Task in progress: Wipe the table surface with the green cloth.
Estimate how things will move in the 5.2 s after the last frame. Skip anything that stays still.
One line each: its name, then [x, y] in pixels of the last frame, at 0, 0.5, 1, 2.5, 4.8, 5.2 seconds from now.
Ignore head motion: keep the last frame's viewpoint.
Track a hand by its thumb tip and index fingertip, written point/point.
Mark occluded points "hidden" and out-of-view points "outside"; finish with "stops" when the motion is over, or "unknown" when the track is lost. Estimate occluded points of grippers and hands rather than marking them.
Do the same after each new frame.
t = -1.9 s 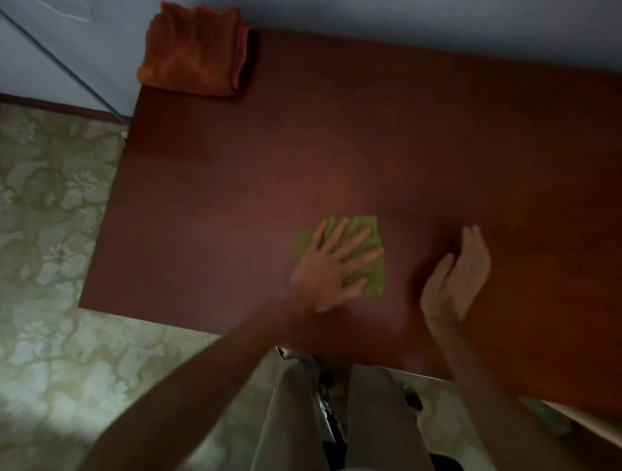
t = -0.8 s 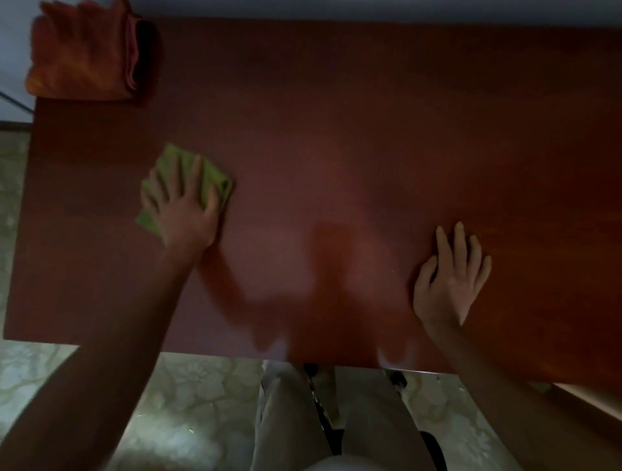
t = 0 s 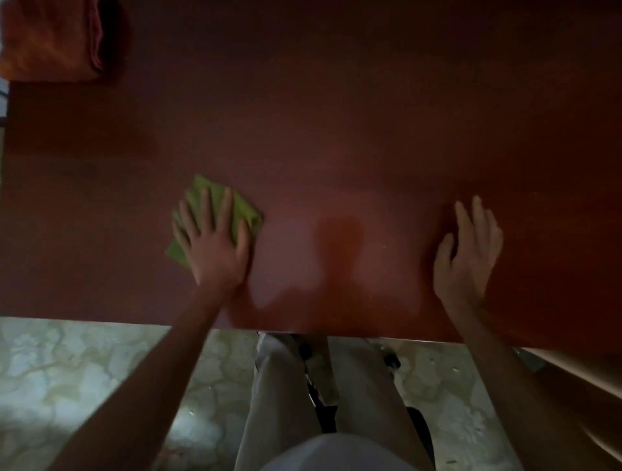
green cloth: [214, 225] [412, 238] [352, 281] [421, 168] hidden [589, 213]
left hand: [243, 224]/[229, 196] [434, 264]/[446, 232] [379, 304]/[374, 263] [450, 190]/[444, 157] unknown
right hand: [453, 234]/[465, 202] [527, 247]/[539, 221] [527, 245]/[539, 220] outside outside outside

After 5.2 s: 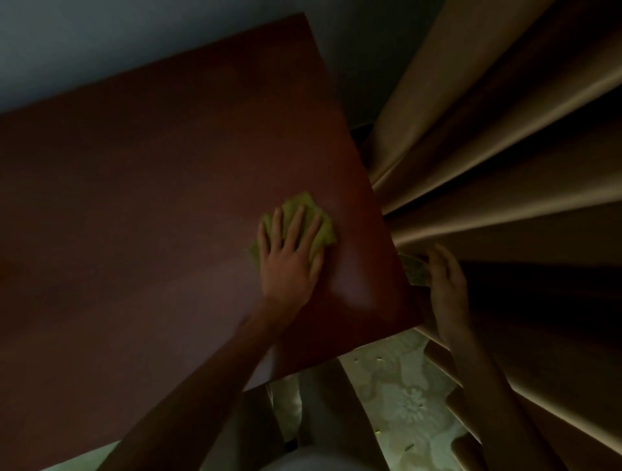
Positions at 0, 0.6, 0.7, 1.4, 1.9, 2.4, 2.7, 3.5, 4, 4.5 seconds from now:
green cloth: [294, 233] [263, 235] [262, 191] [64, 226] [245, 264] outside [51, 270] outside outside outside
left hand: [321, 253]/[318, 220] [292, 252]/[282, 215] [295, 201]/[281, 171] [98, 217]/[70, 204] [272, 287]/[265, 245] outside [80, 280]/[73, 250] [34, 294]/[12, 264] outside outside
right hand: [435, 254]/[436, 243] [377, 214]/[383, 209] [376, 214]/[381, 215] [376, 213]/[384, 217] [334, 222]/[343, 197] [99, 255]/[94, 228] [102, 255]/[97, 225] [100, 252]/[95, 225] [96, 254]/[103, 226] [53, 266]/[68, 237]

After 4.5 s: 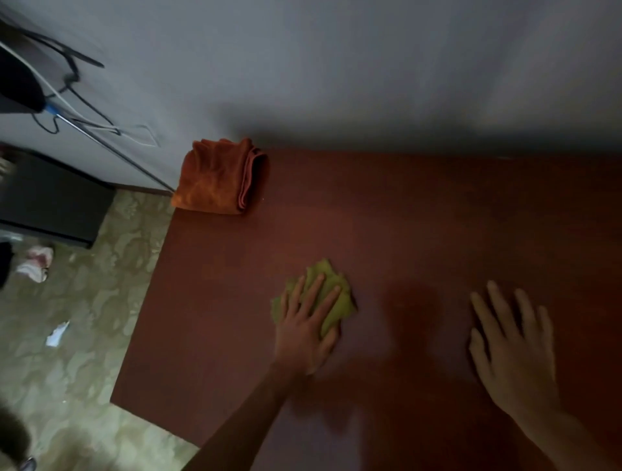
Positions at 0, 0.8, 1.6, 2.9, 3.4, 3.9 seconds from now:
green cloth: [314, 301] [236, 250] [168, 335] [444, 176] [336, 179] [530, 196]
left hand: [336, 323]/[337, 288] [252, 258]/[246, 237] [193, 316]/[171, 320] [482, 192]/[461, 168] [362, 187]/[341, 168] [573, 216]/[551, 188]
right hand: [480, 333]/[482, 301] [453, 333]/[448, 299] [456, 331]/[445, 299] outside outside outside

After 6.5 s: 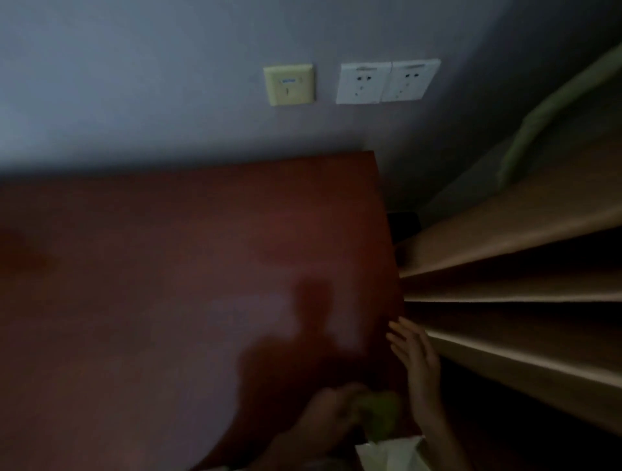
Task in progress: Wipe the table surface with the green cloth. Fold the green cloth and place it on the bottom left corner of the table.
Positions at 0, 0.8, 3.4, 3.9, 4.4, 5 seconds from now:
green cloth: [377, 413] outside hidden hidden outside outside
left hand: [347, 400]/[357, 377] outside unknown
right hand: [410, 320]/[400, 317] outside unknown

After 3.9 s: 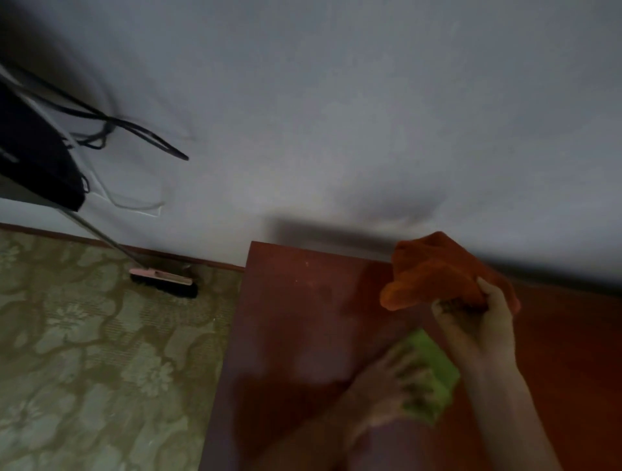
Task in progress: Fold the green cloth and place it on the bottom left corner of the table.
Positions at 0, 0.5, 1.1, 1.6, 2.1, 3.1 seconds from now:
green cloth: hidden [202, 284] [230, 302] [294, 449] [294, 449] [290, 440]
folded orange towel: hidden [426, 283] [396, 301] [339, 322] [297, 289] [292, 280]

